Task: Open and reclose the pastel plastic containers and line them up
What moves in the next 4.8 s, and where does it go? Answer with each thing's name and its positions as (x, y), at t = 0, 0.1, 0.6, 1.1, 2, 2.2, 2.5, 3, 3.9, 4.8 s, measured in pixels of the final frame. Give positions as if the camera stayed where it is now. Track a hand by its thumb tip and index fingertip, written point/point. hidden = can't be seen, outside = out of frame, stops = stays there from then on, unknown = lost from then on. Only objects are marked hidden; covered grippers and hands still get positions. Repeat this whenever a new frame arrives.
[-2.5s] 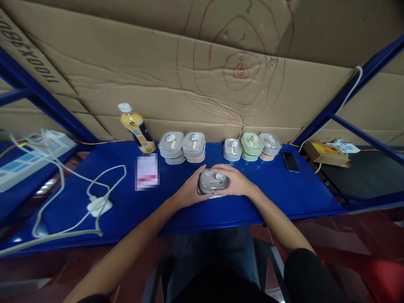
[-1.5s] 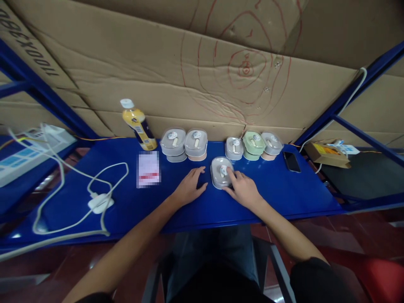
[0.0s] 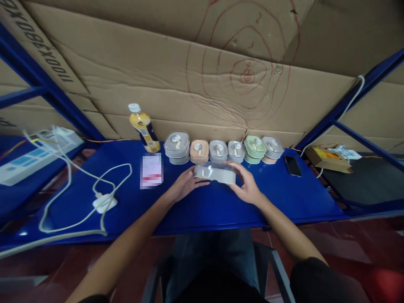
gray lidded plastic container: (215, 174) (213, 183) (213, 182) (211, 176) (214, 183) (213, 184) (213, 183) (220, 182) (236, 142) (238, 145)
gray lidded plastic container: (177, 144) (177, 144) (177, 144) (177, 144) (177, 144) (177, 144) (177, 144) (177, 144) (180, 139) (218, 181)
left hand: (193, 171)/(205, 166) (202, 181)/(209, 170) (215, 197)/(208, 168) (209, 185)/(208, 178) (214, 198)/(207, 167) (214, 198)/(207, 167) (213, 199)/(207, 167) (211, 192)/(206, 167) (190, 151)/(172, 135) (212, 195)/(220, 182)
right hand: (227, 182)/(225, 163) (226, 188)/(222, 170) (213, 195)/(213, 170) (233, 169)/(235, 160) (211, 199)/(209, 173) (210, 199)/(210, 174) (210, 200)/(209, 174) (223, 198)/(222, 171) (226, 144)/(240, 137) (230, 179)/(230, 163)

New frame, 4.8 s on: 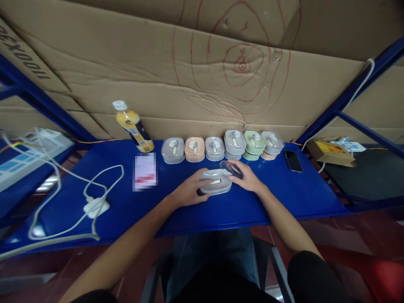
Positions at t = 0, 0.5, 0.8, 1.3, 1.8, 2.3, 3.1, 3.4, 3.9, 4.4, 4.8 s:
gray lidded plastic container: (215, 181) (203, 172) (212, 178) (212, 183) (212, 181) (212, 176) (216, 141) stops
gray lidded plastic container: (173, 150) (173, 150) (173, 150) (173, 150) (173, 150) (173, 150) (173, 150) (177, 150) (177, 172) (214, 189) (216, 180)
left hand: (208, 195)/(216, 181) (200, 182)/(202, 172) (206, 190)/(208, 167) (210, 196)/(210, 167) (208, 195)/(209, 167) (208, 189)/(206, 163) (206, 144)/(196, 135) (182, 147)/(169, 143) (184, 179)/(173, 165) (214, 199)/(211, 166) (210, 191)/(215, 180)
right hand: (227, 178)/(226, 161) (229, 176)/(232, 160) (226, 181)/(229, 159) (209, 200)/(207, 170) (208, 197)/(207, 169) (223, 175)/(221, 160) (233, 162)/(229, 164) (231, 164)/(227, 167) (225, 171)/(223, 170) (210, 199)/(211, 171) (234, 179)/(236, 164)

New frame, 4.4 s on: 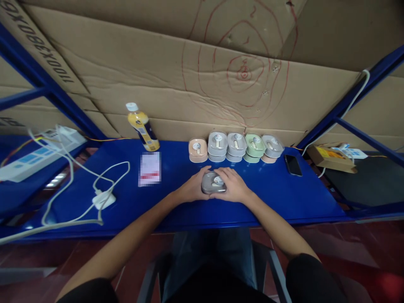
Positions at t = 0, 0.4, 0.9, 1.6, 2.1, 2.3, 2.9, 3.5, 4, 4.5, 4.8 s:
gray lidded plastic container: (214, 183) (216, 178) (202, 170) (216, 181) (214, 182) (214, 182) (212, 182) (181, 176) (174, 156) (181, 152) (181, 152)
peach lidded plastic container: (198, 151) (198, 151) (198, 151) (198, 151) (198, 151) (198, 151) (198, 151) (198, 150) (198, 161) (207, 176) (210, 182)
left hand: (213, 198)/(212, 166) (210, 190)/(215, 179) (200, 179)/(201, 167) (216, 195)/(211, 165) (213, 196)/(212, 169) (213, 196)/(211, 168) (211, 196)/(210, 171) (187, 186)/(175, 177) (186, 163)/(172, 157) (197, 164)/(194, 157) (210, 198)/(212, 166)
right hand: (210, 198)/(211, 171) (234, 179)/(236, 165) (235, 177)/(240, 163) (212, 197)/(212, 171) (211, 197)/(209, 172) (211, 198)/(209, 172) (210, 198)/(211, 171) (203, 173)/(195, 161) (199, 183)/(197, 168) (204, 188)/(212, 167) (211, 199)/(207, 170)

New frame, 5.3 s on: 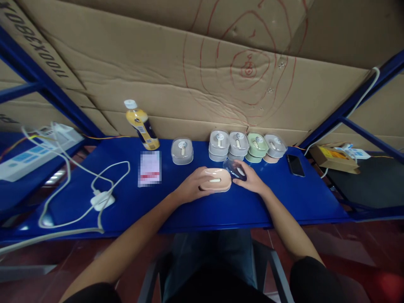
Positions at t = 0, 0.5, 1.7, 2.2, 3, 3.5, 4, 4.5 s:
peach lidded plastic container: (215, 179) (209, 169) (215, 184) (211, 182) (207, 175) (198, 165) (200, 150) (182, 156)
left hand: (213, 191)/(219, 180) (206, 178)/(207, 171) (215, 197)/(214, 168) (215, 195)/(211, 166) (208, 187)/(207, 166) (204, 177)/(196, 167) (196, 158)/(194, 151) (189, 159)/(177, 143)
right hand: (232, 181)/(233, 161) (234, 178)/(236, 159) (217, 197)/(210, 171) (216, 196)/(207, 170) (213, 187)/(210, 164) (216, 175)/(216, 171) (263, 152)/(262, 152) (278, 150)/(286, 147)

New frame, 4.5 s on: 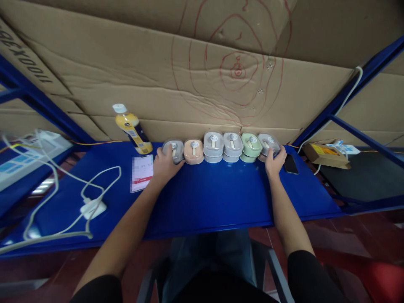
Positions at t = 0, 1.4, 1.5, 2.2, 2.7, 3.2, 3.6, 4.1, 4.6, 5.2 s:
gray lidded plastic container: (269, 145) (254, 144) (254, 144) (221, 180) (208, 182) (213, 179) (189, 175) (214, 181) (211, 182) (255, 185)
peach lidded plastic container: (263, 158) (248, 159) (248, 159) (251, 151) stops
left hand: (183, 161)/(171, 146) (181, 153)/(160, 138) (181, 153)/(159, 138) (209, 196)/(207, 162) (209, 197)/(207, 168) (207, 192)/(211, 182) (186, 187)/(188, 178) (211, 195)/(207, 168) (211, 196)/(207, 169) (207, 194)/(208, 176)
right hand: (272, 149)/(279, 146) (248, 152)/(263, 143) (246, 153)/(264, 142) (231, 197)/(233, 167) (209, 200)/(208, 170) (236, 177)/(238, 162) (234, 182)/(236, 164) (218, 195)/(216, 168) (212, 197)/(210, 171) (254, 195)/(260, 176)

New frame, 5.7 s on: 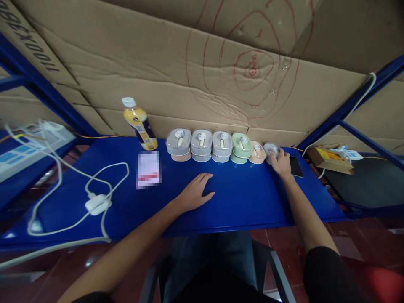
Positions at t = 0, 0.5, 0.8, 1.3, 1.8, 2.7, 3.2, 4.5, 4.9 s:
green lidded plastic container: (242, 144) (242, 144) (242, 144) (242, 144) (242, 144) (242, 144) (242, 144) (242, 145) (248, 154)
peach lidded plastic container: (258, 152) (257, 155) (262, 182) (214, 188) (218, 185) (217, 185) (215, 187) (258, 149) hidden
left hand: (214, 192)/(215, 176) (213, 193)/(215, 179) (214, 194)/(215, 177) (216, 205)/(213, 170) (214, 196)/(219, 187) (215, 198)/(211, 170) (215, 202)/(211, 171) (210, 192)/(210, 174) (211, 195)/(207, 169)
right hand: (272, 154)/(281, 151) (249, 168)/(254, 155) (253, 177)/(265, 166) (210, 205)/(212, 175) (239, 190)/(243, 171) (220, 201)/(219, 173) (212, 203)/(211, 175) (236, 151)/(250, 142) (245, 166)/(257, 147)

